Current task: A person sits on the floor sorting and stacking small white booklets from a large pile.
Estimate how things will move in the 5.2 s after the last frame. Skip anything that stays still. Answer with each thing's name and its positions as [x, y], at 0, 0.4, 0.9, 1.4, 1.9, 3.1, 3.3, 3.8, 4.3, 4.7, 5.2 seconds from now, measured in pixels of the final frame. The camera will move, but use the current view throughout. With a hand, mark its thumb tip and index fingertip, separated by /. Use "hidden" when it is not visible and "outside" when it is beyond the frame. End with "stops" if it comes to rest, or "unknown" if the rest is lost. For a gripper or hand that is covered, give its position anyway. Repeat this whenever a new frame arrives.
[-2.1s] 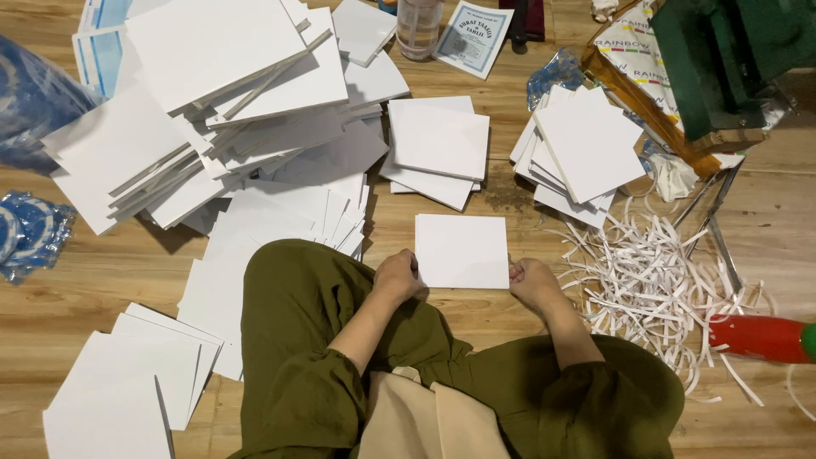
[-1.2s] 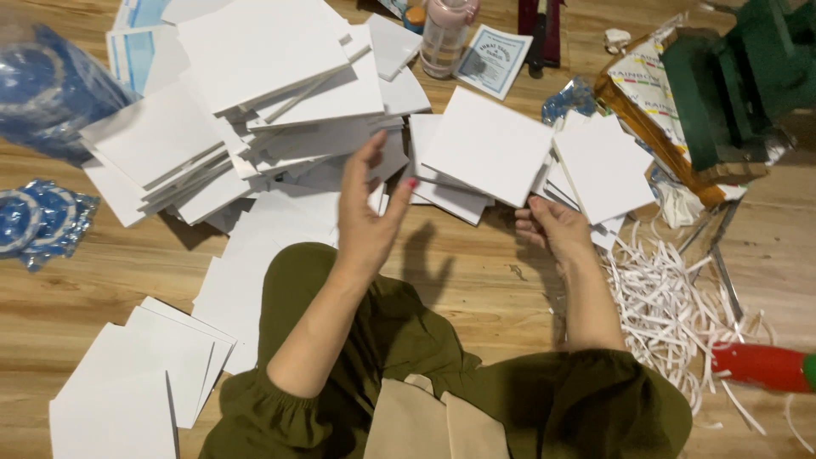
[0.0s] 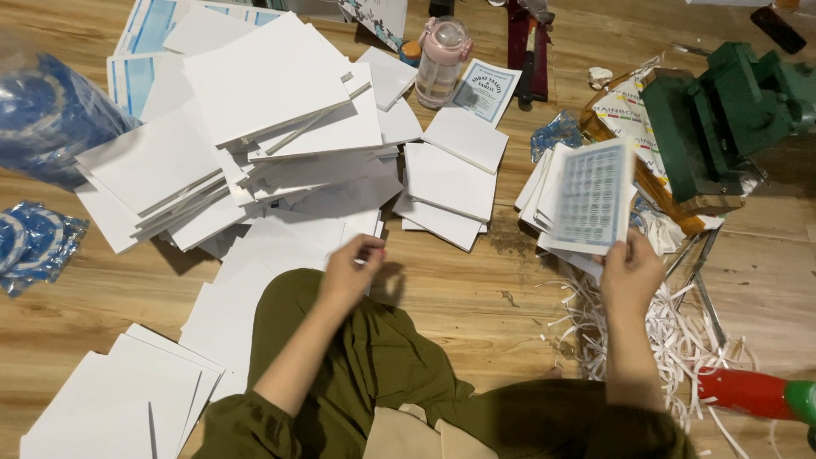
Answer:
white booklet with a blue printed page: [592, 196] [449, 276] [466, 297] [470, 299] [470, 297] [467, 302] [466, 301] [466, 300] [461, 298] [459, 303] [485, 293]
blank white paper sheet: hidden hidden hidden hidden hidden hidden hidden hidden [230, 288] [253, 245] [441, 327]
bunch of loose white sheets: hidden hidden hidden hidden hidden hidden hidden [238, 295] [228, 302] [257, 248] [446, 327]
left hand: [379, 255]/[383, 246] [438, 285]/[395, 260] [425, 293]/[421, 275] [432, 300]/[421, 284] [431, 299]/[421, 285] [426, 295]/[420, 280] [384, 258]/[368, 236] [253, 300]/[214, 283] [186, 288]/[181, 287] [177, 225]/[181, 215] [468, 282]/[469, 276]
right hand: [620, 245]/[621, 231] [442, 358]/[448, 348] [437, 330]/[435, 320] [435, 330]/[435, 330] [443, 338]/[442, 328] [508, 326]/[515, 298] [500, 331]/[504, 309] [503, 335]/[509, 310] [500, 330]/[505, 307] [499, 330]/[505, 310] [474, 332]/[481, 319]

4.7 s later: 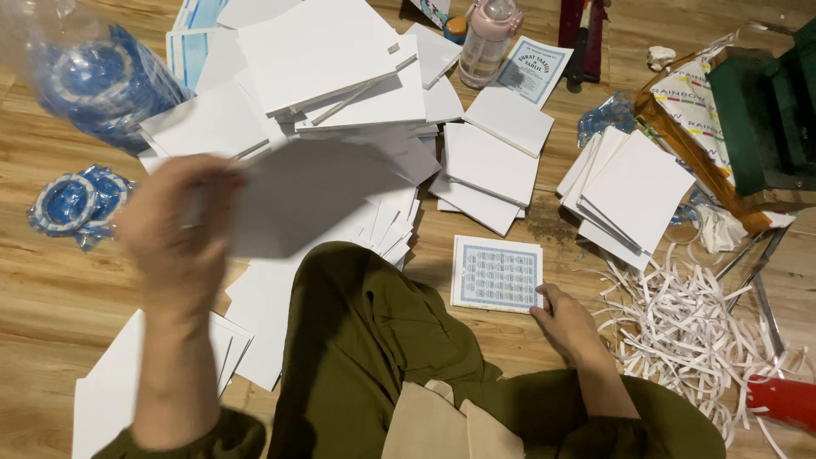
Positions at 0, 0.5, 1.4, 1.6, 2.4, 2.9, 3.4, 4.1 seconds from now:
white booklet with a blue printed page: [497, 274] [527, 262] stops
blank white paper sheet: [300, 198] [475, 302] [631, 192] [642, 189] [502, 263] stops
bunch of loose white sheets: [303, 201] [481, 303] [640, 189] [649, 186] stops
left hand: [231, 174]/[235, 162] [506, 257]/[508, 251] [445, 257]/[445, 235] [458, 249]/[456, 238] [463, 279]/[456, 266] [458, 279]/[453, 270] stops
right hand: [535, 311]/[542, 291] [509, 310]/[517, 298] [598, 219]/[606, 188] [624, 209]/[622, 182] [544, 294]/[549, 292] [543, 298]/[548, 297] stops

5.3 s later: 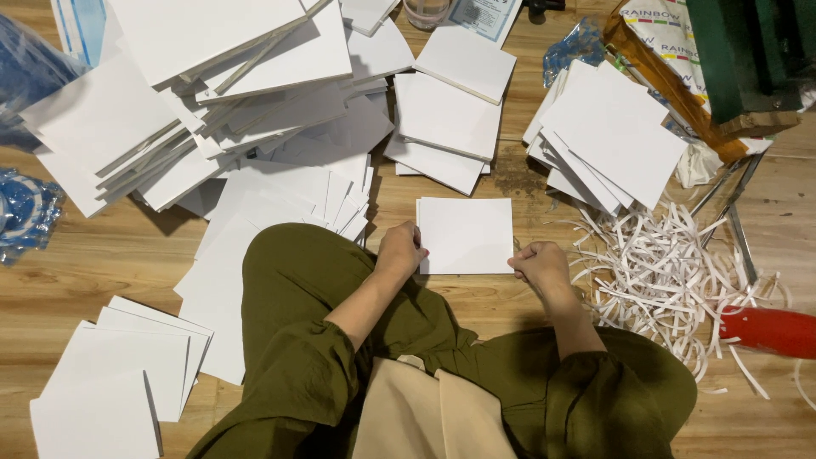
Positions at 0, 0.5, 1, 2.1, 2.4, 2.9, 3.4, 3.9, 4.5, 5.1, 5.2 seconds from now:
white booklet with a blue printed page: [464, 236] [464, 236] [464, 236] [465, 233] [466, 233] [465, 234] [463, 238] [470, 238] [470, 147] [474, 167] [474, 167]
blank white paper sheet: [467, 236] [467, 236] [467, 236] [465, 232] [465, 232] [465, 235] [463, 238] [472, 238] [470, 148] [476, 167] [476, 167]
bunch of loose white sheets: [613, 133] [613, 133] [613, 133] [613, 133] [613, 133] [613, 133] [613, 133] [613, 133] [613, 133] [621, 133] [640, 143]
left hand: [423, 253]/[418, 245] [423, 254]/[418, 247] [424, 252]/[418, 246] [463, 266]/[439, 242] [465, 270]/[438, 243] [450, 272]/[422, 244] [425, 275]/[422, 251] [427, 267]/[421, 254] [381, 189]/[376, 176] [412, 227]/[414, 213] [411, 228]/[414, 215]
right hand: [511, 264]/[516, 263] [511, 266]/[515, 264] [511, 266]/[514, 264] [480, 270]/[499, 258] [479, 272]/[499, 257] [490, 272]/[514, 254] [516, 276]/[514, 264] [507, 269]/[525, 255] [548, 180]/[586, 165] [631, 192]/[630, 168] [675, 191]/[680, 162]

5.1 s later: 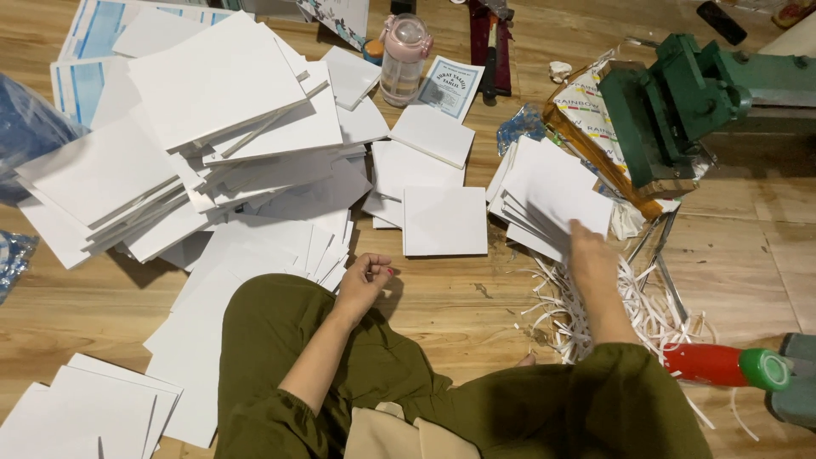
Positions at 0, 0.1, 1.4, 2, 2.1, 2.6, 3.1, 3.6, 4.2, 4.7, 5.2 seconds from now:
bunch of loose white sheets: [565, 194] [580, 203] [365, 239] [323, 224] [324, 226] [335, 224] [320, 218] stops
white booklet with a blue printed page: hidden hidden [546, 188] [546, 188] [551, 188] [551, 190] [551, 190] [551, 190] [548, 202] [461, 272] [475, 272]
left hand: [389, 276]/[390, 264] [388, 278]/[390, 266] [335, 241]/[320, 232] [248, 226]/[230, 218] [259, 226]/[223, 217] [313, 231]/[281, 189] [333, 261]/[336, 225] [341, 260]/[337, 227] [337, 254]/[336, 223] [430, 291]/[424, 275] [433, 253]/[439, 220]
right hand: [577, 243]/[574, 222] [611, 243]/[613, 219] [455, 296]/[456, 261] [544, 245]/[555, 216] [560, 242]/[555, 220] [402, 256]/[387, 241] [529, 227]/[569, 209] [556, 234]/[559, 233] [537, 242]/[547, 225] [468, 315]/[458, 308] [502, 285]/[505, 279]

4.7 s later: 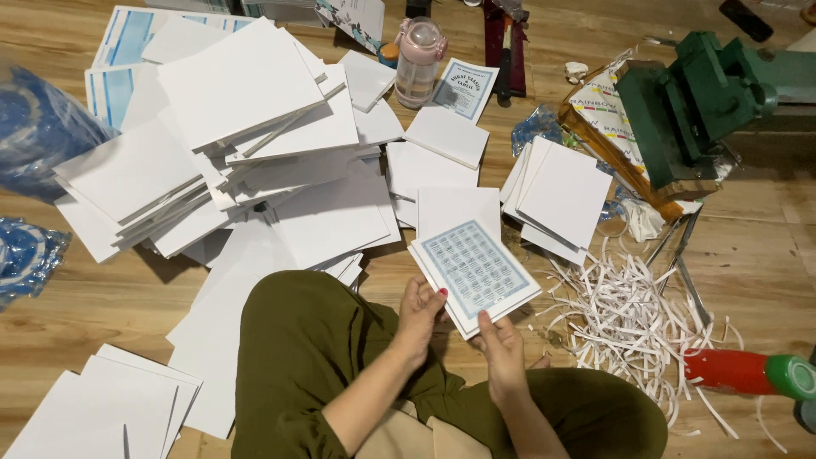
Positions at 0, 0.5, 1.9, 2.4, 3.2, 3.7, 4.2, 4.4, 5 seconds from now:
white booklet with a blue printed page: [459, 214] [459, 214] [461, 238] [454, 178] [447, 180] stops
blank white paper sheet: [459, 214] [459, 214] [461, 238] [454, 178] [447, 180] stops
white booklet with a blue printed page: [474, 275] [490, 277] [467, 298] [469, 291] [466, 300] [464, 300] stops
left hand: [443, 295]/[437, 279] [447, 257]/[452, 224] [428, 249]/[420, 248] [416, 179]/[401, 171] [430, 301]/[420, 300] [430, 301]/[419, 299] stops
right hand: [482, 318]/[471, 311] [516, 289]/[519, 283] [428, 338]/[433, 329] [430, 329]/[431, 324] [430, 335]/[435, 332] [430, 328]/[432, 327] [433, 332]/[435, 325] [442, 333]/[446, 326] [432, 331]/[434, 329]

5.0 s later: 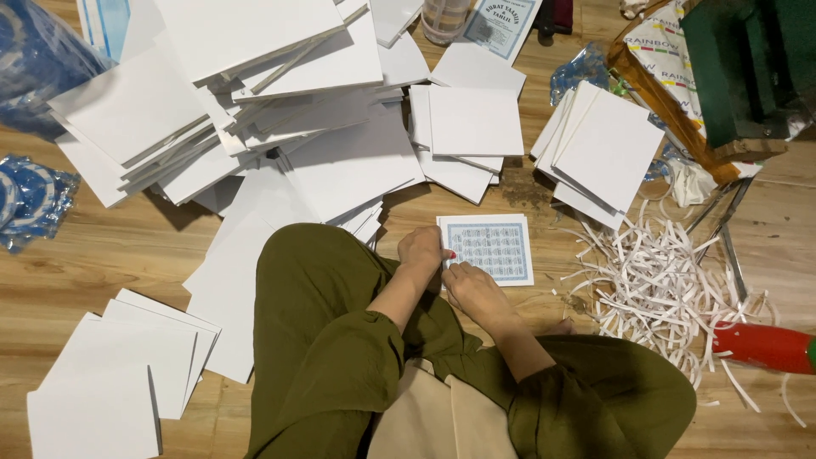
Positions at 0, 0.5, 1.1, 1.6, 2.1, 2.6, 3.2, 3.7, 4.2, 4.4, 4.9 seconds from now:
white booklet with a blue printed page: [486, 251] [484, 250] [502, 239] stops
thin white tape backing strip: [449, 284] [550, 278] hidden hidden hidden hidden hidden hidden hidden hidden hidden
blank white paper sheet: hidden hidden [360, 173] [414, 187] [509, 232] [488, 241] [478, 239] stops
left hand: [448, 254]/[437, 245] [448, 254]/[437, 244] [398, 202]/[393, 150] [431, 211]/[445, 189] [486, 255]/[448, 195] [439, 245]/[435, 242] [429, 249]/[426, 245] stops
right hand: [451, 284]/[453, 282] [579, 285]/[580, 271] [582, 272]/[595, 267] [557, 249]/[540, 259] [546, 256]/[543, 262] [521, 276]/[524, 279] [515, 268]/[523, 266] [509, 269]/[520, 267] stops

